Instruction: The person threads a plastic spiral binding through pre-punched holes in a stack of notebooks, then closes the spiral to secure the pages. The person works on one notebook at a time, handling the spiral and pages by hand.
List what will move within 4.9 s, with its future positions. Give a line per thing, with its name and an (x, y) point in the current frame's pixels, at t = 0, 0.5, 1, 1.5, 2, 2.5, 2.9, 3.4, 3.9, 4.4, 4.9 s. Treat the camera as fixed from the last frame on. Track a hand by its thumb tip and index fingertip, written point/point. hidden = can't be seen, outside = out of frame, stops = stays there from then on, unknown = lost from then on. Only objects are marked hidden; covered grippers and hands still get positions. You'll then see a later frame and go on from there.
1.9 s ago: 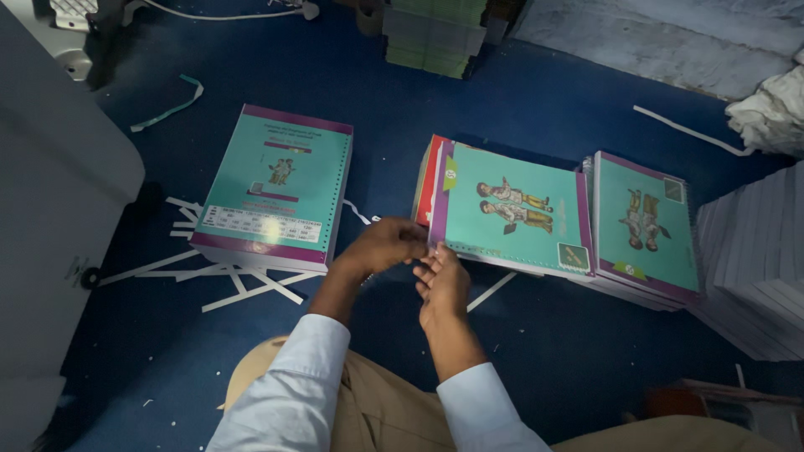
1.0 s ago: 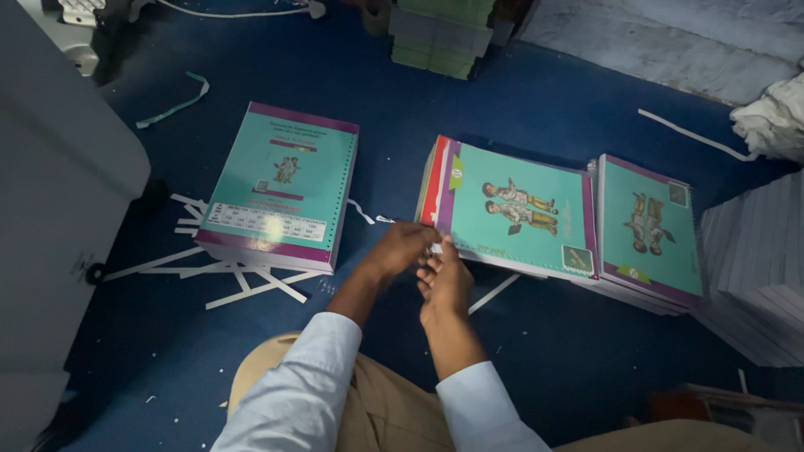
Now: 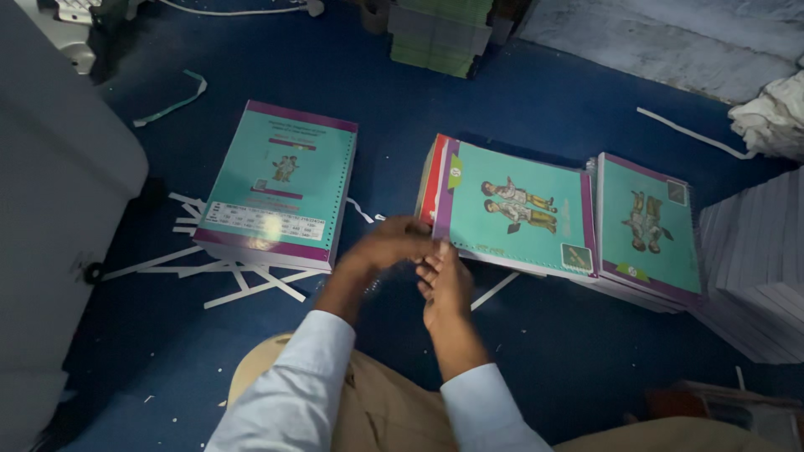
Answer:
clear plastic spiral coil: (376, 276) (380, 266) (384, 262) (384, 261) (386, 260) (386, 259) (384, 260) (387, 258) (387, 257) (385, 264) (382, 271)
left hand: (435, 246)/(430, 236) (423, 238)/(420, 248) (415, 252)/(416, 244) (424, 240)/(418, 234) (428, 250)/(422, 238) (421, 254)/(422, 238) (421, 260)/(424, 239) (420, 256)/(419, 239) (423, 256)/(422, 239) (428, 260)/(423, 244) (435, 236)/(434, 243)
right hand: (449, 237)/(433, 248) (433, 251)/(434, 242) (438, 239)/(429, 251) (434, 247)/(429, 250) (448, 251)/(445, 252) (448, 254)/(448, 254) (447, 246)/(444, 248) (450, 243)/(435, 251) stops

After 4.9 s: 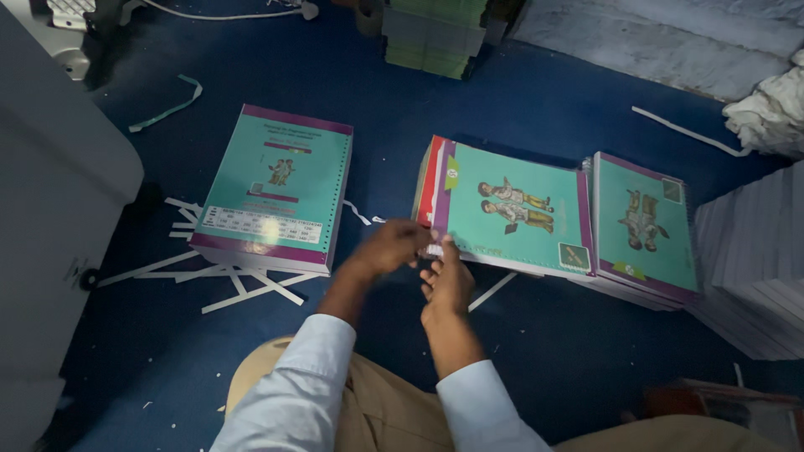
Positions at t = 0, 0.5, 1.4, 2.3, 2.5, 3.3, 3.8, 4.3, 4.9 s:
teal and purple punched notebook: (514, 208) (508, 212) (493, 210) (489, 193) (509, 153) (512, 158) (513, 156) (508, 179) (500, 204)
clear plastic spiral coil: (379, 271) (376, 275) (369, 268) (354, 244) (356, 234) (363, 187) (367, 183) hidden hidden
left hand: (432, 235)/(431, 243) (423, 234)/(426, 243) (416, 210)/(415, 226) (421, 172)/(412, 175) (436, 146)/(434, 133) (425, 168)/(415, 132) (438, 165)/(431, 143) (450, 175)/(442, 165) (449, 199)/(429, 192)
right hand: (449, 238)/(436, 255) (438, 241)/(426, 252) (579, 249)/(561, 245) (551, 216)/(552, 211) (563, 191)/(566, 174) (572, 197)/(583, 164) (559, 193)/(571, 170) (564, 194)/(563, 179) (553, 215)/(560, 201)

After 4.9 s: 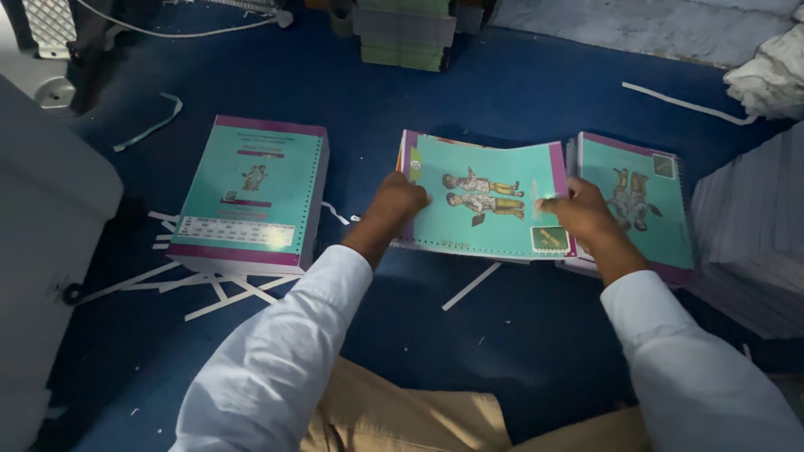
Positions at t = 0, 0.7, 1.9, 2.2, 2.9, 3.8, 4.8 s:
left hand: (427, 194)/(410, 189) (430, 200)/(410, 191) (403, 251)/(391, 261) (398, 246)/(402, 251) (406, 233)/(410, 240) (395, 246)/(392, 234) (400, 256)/(391, 248)
right hand: (536, 204)/(545, 189) (536, 206)/(558, 187) (425, 252)/(416, 258) (414, 251)/(411, 256) (414, 247)/(410, 251) (416, 236)/(406, 254) (418, 241)/(409, 255)

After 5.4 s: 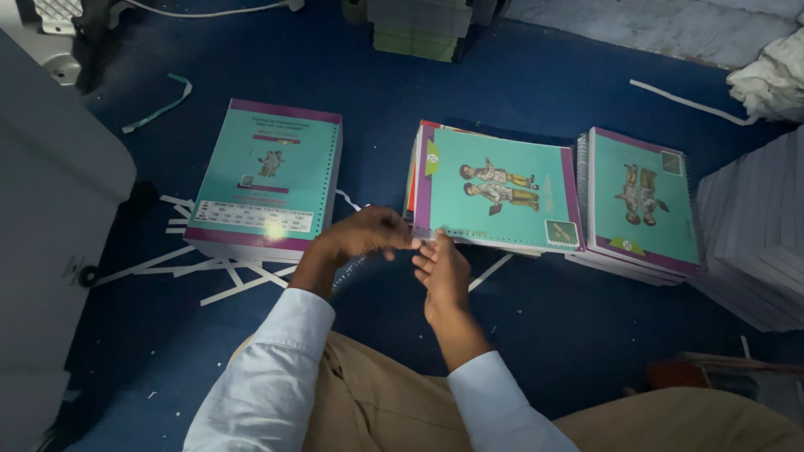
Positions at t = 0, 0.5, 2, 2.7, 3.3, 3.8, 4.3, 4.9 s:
left hand: (416, 243)/(403, 239) (420, 234)/(412, 234) (413, 223)/(412, 233) (405, 219)/(405, 232) (420, 246)/(409, 237) (416, 249)/(410, 233) (416, 253)/(410, 240) (422, 225)/(411, 247)
right hand: (441, 231)/(424, 239) (437, 234)/(425, 236) (425, 240)/(428, 230) (434, 234)/(430, 237) (448, 240)/(443, 240) (445, 228)/(435, 235) (442, 227)/(434, 244) (443, 224)/(426, 230)

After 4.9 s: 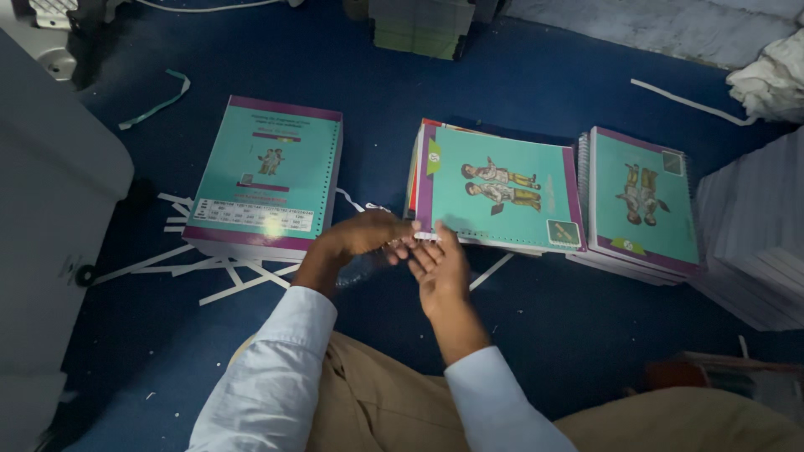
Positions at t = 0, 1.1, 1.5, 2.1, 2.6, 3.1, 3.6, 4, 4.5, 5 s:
clear plastic spiral coil: (363, 260) (362, 258) (365, 257) (368, 256) (368, 255) (367, 255) (369, 253) (366, 253) (369, 253) (376, 246)
left hand: (424, 224)/(412, 246) (420, 233)/(409, 247) (417, 237)/(408, 240) (415, 253)/(409, 235) (416, 251)/(410, 236) (420, 219)/(407, 243) (420, 222)/(409, 244) (420, 240)/(412, 234) (421, 240)/(412, 234) (419, 215)/(403, 243)
right hand: (444, 223)/(427, 228) (437, 227)/(431, 237) (453, 238)/(447, 238) (455, 229)/(444, 235) (449, 226)/(440, 238) (439, 236)/(440, 224) (434, 232)/(428, 228) (437, 228)/(428, 234) (435, 224)/(428, 242) (457, 242)/(455, 237)

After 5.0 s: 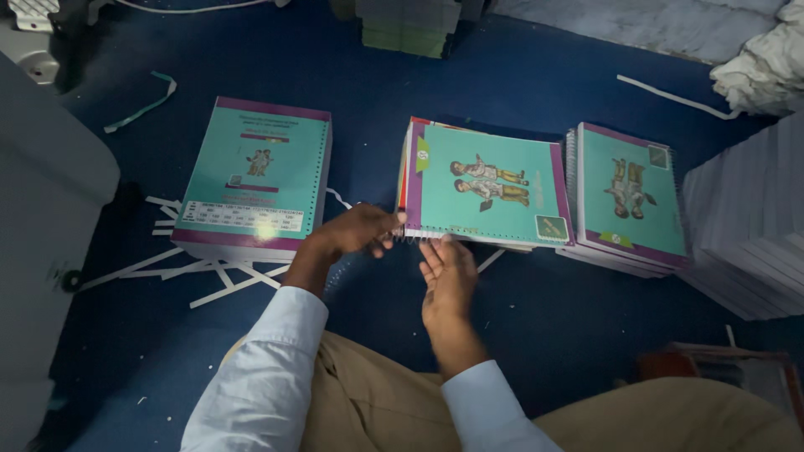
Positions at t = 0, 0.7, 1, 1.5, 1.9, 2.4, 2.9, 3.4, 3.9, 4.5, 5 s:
clear plastic spiral coil: (367, 245) (363, 251) (362, 252) (365, 249) (364, 248) (366, 247) (369, 245) (383, 238) (410, 235) (384, 232) (384, 228)
left hand: (408, 213)/(394, 241) (406, 247)/(402, 229) (405, 249)/(402, 230) (409, 220)/(399, 238) (409, 223)/(398, 227) (407, 222)/(398, 224) (410, 230)/(401, 238) (407, 223)/(396, 236) (415, 212)/(411, 213) (428, 221)/(429, 232) (426, 230)/(428, 232)
right hand: (447, 239)/(446, 234) (449, 225)/(438, 237) (448, 224)/(443, 244) (432, 230)/(433, 227) (427, 227)/(426, 219) (429, 230)/(422, 231) (432, 222)/(423, 236) (455, 239)/(450, 237) (461, 234)/(454, 237) (459, 231)/(450, 232) (456, 229)/(443, 240)

